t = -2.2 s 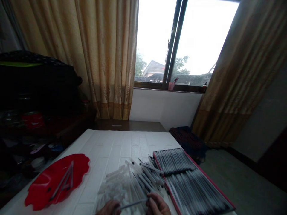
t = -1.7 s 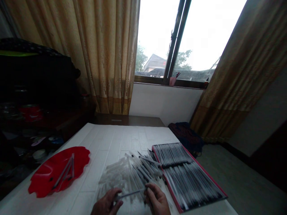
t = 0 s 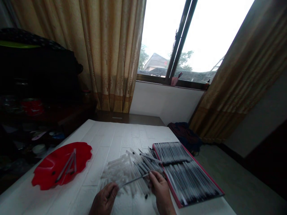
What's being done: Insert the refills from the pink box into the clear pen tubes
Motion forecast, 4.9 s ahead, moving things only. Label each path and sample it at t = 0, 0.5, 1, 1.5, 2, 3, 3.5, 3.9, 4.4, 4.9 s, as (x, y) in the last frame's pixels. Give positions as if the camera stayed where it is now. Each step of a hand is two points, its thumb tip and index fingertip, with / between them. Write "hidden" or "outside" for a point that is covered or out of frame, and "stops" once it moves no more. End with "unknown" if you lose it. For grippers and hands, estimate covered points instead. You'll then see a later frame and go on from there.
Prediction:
clear pen tube: (129, 182) (120, 175) (122, 179) (129, 186) (155, 169) hidden hidden hidden hidden hidden
black pen refill: (139, 178) (142, 171) (142, 172) hidden hidden hidden hidden hidden hidden hidden
left hand: (117, 189)/(119, 190) (112, 184)/(111, 180) (114, 186)/(113, 182) (119, 193)/(120, 186) (105, 181)/(101, 197) (91, 188)/(100, 180) unknown
right hand: (149, 172)/(149, 174) (150, 176)/(151, 177) (148, 184)/(145, 182) (142, 177)/(139, 181) (164, 171)/(163, 170) (137, 189)/(134, 191) (182, 184)/(181, 189) (181, 185)/(180, 190) (157, 192)/(154, 196) (147, 188)/(140, 191)

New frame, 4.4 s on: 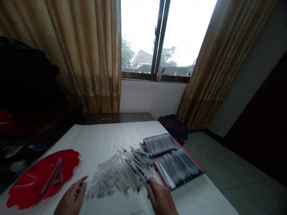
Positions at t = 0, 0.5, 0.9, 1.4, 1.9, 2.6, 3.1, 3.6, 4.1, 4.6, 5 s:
right hand: (147, 182)/(145, 187) (137, 181)/(133, 185) (135, 184)/(134, 194) (136, 188)/(133, 187) (137, 187)/(133, 187) (138, 186)/(135, 186) stops

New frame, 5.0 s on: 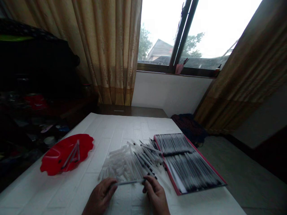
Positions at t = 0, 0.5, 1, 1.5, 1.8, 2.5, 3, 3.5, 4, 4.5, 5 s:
clear pen tube: (129, 182) (129, 182) (129, 183) (124, 182) (125, 182) (126, 181) (121, 173) (121, 174) (124, 181) (145, 162) hidden
black pen refill: (130, 182) (130, 182) (131, 182) (125, 181) (126, 181) (142, 177) (147, 165) (147, 165) hidden hidden hidden
left hand: (116, 186)/(117, 183) (116, 186)/(118, 182) (117, 187)/(118, 185) (116, 185)/(118, 185) (117, 185)/(118, 185) (116, 185)/(117, 184) (111, 181)/(112, 177) (112, 182)/(113, 177) (117, 186)/(118, 181) (108, 175)/(109, 189) (108, 167)/(108, 165)
right hand: (146, 180)/(142, 178) (145, 181)/(142, 178) (145, 181)/(142, 178) (150, 173)/(149, 170) (151, 175)/(148, 171) (154, 172)/(154, 173) (155, 168)/(156, 167) (152, 170)/(152, 169) (135, 173)/(133, 178) (154, 166)/(151, 164) (141, 168)/(140, 166)

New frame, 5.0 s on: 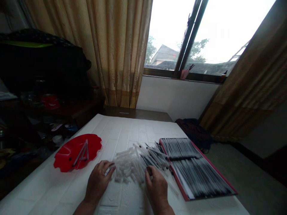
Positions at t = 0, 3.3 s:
left hand: (116, 167)/(115, 165) (126, 191)/(128, 174)
right hand: (148, 170)/(146, 169) (148, 197)/(141, 193)

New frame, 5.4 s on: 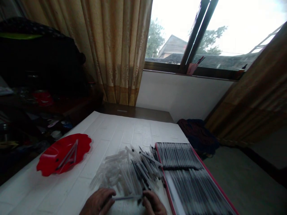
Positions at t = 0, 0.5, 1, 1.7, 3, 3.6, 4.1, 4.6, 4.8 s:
clear pen tube: (127, 198) (127, 196) (127, 194) (128, 192) (130, 178) (127, 175) (123, 171) (122, 167) (123, 168)
black pen refill: (128, 198) (128, 196) (128, 194) (130, 192) (132, 178) (138, 174) (149, 157) (145, 162) (144, 165)

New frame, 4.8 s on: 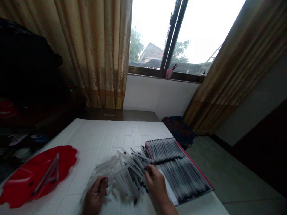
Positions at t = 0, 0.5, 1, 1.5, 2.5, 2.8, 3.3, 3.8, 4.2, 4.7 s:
clear pen tube: (117, 174) (117, 174) (124, 178) (125, 181) (124, 183) (125, 184) (124, 186) (126, 189) (124, 187) hidden
left hand: (107, 182)/(108, 182) (108, 183)/(109, 182) (112, 186)/(112, 183) (114, 189)/(116, 185) (112, 184)/(111, 198) (114, 188)/(114, 197) (113, 186)/(111, 199) (118, 191)/(120, 187) (118, 188)/(117, 192) (107, 174)/(109, 171)
right hand: (146, 171)/(144, 169) (148, 176)/(144, 171) (134, 171)/(133, 173) (136, 171)/(136, 177) (138, 175)/(135, 176) unknown

